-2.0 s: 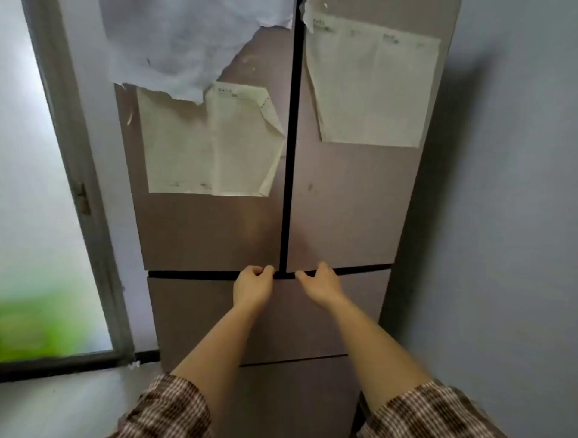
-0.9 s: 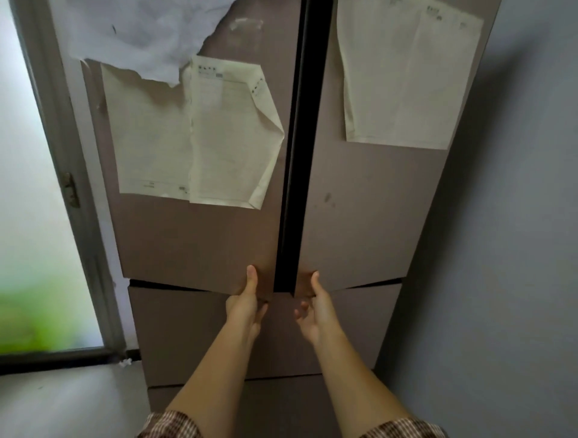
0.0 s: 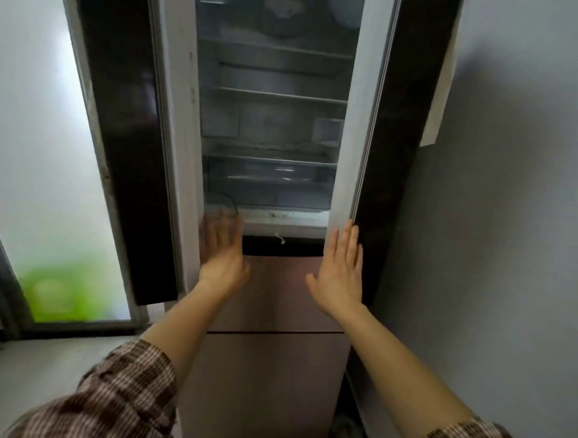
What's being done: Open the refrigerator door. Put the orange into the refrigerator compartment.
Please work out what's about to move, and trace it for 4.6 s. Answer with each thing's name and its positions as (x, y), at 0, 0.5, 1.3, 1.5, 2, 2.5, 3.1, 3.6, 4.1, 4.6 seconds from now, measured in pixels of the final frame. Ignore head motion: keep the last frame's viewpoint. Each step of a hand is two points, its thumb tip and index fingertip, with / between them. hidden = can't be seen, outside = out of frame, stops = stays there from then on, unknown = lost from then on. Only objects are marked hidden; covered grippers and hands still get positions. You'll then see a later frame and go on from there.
left-hinged refrigerator door: (140, 144) (97, 133) (128, 121) stops
right-hinged refrigerator door: (393, 135) (425, 146) (415, 116) stops
left hand: (242, 256)/(236, 211) (157, 283)/(152, 235) (121, 299)/(99, 250) outside unknown
right hand: (311, 264)/(342, 223) (347, 277)/(391, 240) (226, 299)/(247, 253) (75, 352)/(94, 294) outside unknown

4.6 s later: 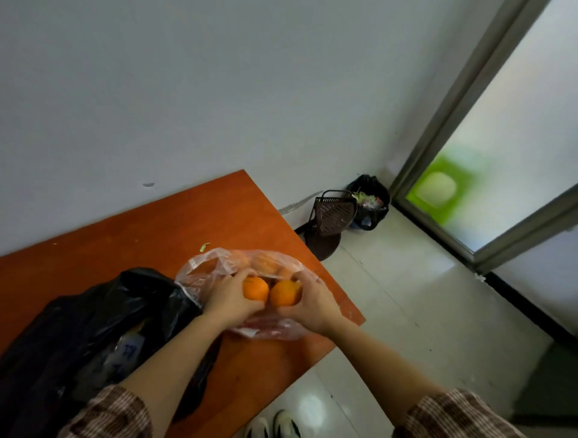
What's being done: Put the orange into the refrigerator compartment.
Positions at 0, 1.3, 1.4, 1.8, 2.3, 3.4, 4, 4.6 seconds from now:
orange: (255, 290) hidden hidden hidden hidden hidden outside outside
orange: (285, 294) hidden hidden hidden hidden hidden hidden outside

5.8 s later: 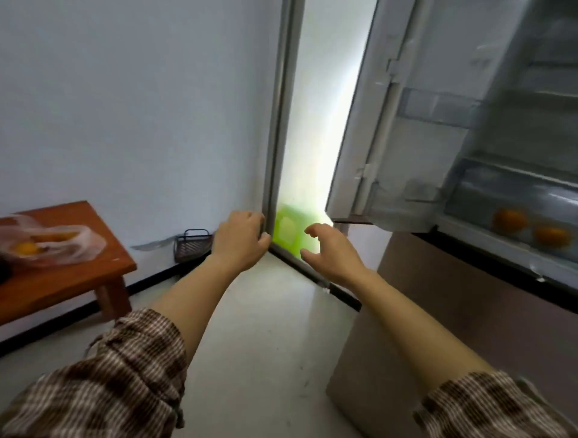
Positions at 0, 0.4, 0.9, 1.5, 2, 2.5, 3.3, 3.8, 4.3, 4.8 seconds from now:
pink translucent plastic bag: (50, 244) (50, 244) (50, 244) (41, 240) (52, 248) (62, 242) (62, 242) (62, 242) hidden hidden
orange: (26, 248) (26, 248) (26, 248) (30, 247) (33, 247) (27, 242) (9, 187) (142, 178) (393, 208) (523, 198)
orange: hidden hidden (17, 220) (55, 230) (76, 235) (67, 236) (53, 196) (171, 193) (460, 233) outside
left hand: (266, 230)/(261, 220) (46, 238)/(42, 225) outside (21, 238)/(31, 235) (18, 255)/(33, 239) (28, 246)/(33, 235) (21, 198)/(16, 177) (146, 197)/(152, 162) (400, 233)/(403, 184) (535, 220)/(537, 177)
right hand: (303, 248)/(307, 229) (104, 253)/(121, 238) (22, 243)/(34, 229) (52, 241)/(61, 237) (74, 242)/(83, 231) (63, 245)/(74, 229) (42, 207)/(64, 184) (168, 207)/(192, 174) (442, 254)/(484, 203) (577, 241)/outside

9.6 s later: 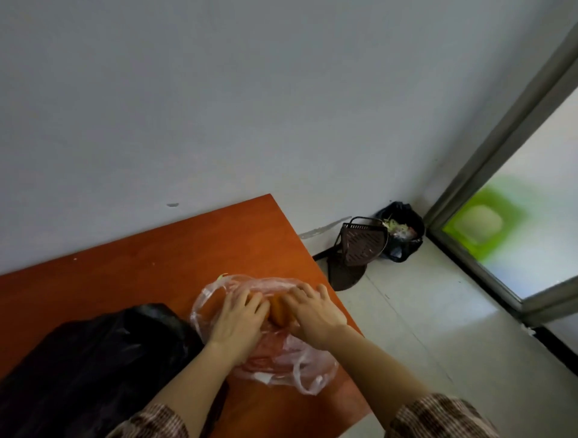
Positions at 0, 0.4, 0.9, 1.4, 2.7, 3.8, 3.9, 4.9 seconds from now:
orange: (261, 343) (257, 309) (259, 305) (398, 376) hidden hidden hidden hidden
orange: (280, 310) (274, 307) (291, 313) (483, 424) hidden hidden hidden hidden
left hand: (250, 348)/(258, 321) (254, 319)/(256, 287) (272, 322)/(260, 288) (413, 404)/(402, 327) unknown
right hand: (289, 320)/(282, 293) (282, 321)/(274, 286) (282, 333)/(291, 291) outside/(499, 383) unknown

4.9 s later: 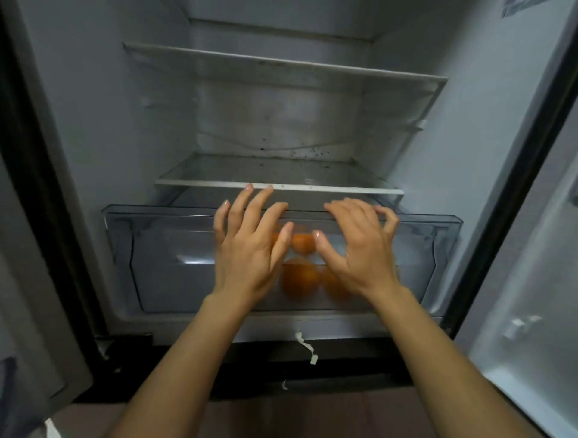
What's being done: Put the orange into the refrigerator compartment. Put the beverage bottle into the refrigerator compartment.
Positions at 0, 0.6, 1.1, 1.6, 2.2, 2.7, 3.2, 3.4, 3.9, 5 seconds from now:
clear refrigerator drawer: (284, 262) (279, 229) (276, 226) (293, 233) (293, 233) hidden hidden hidden hidden hidden
left hand: (285, 223)/(280, 209) (280, 205)/(278, 187) (285, 209)/(276, 184) (244, 292)/(236, 253) unknown
right hand: (319, 225)/(325, 211) (313, 206)/(313, 182) (306, 211)/(315, 177) (300, 293)/(310, 246) unknown

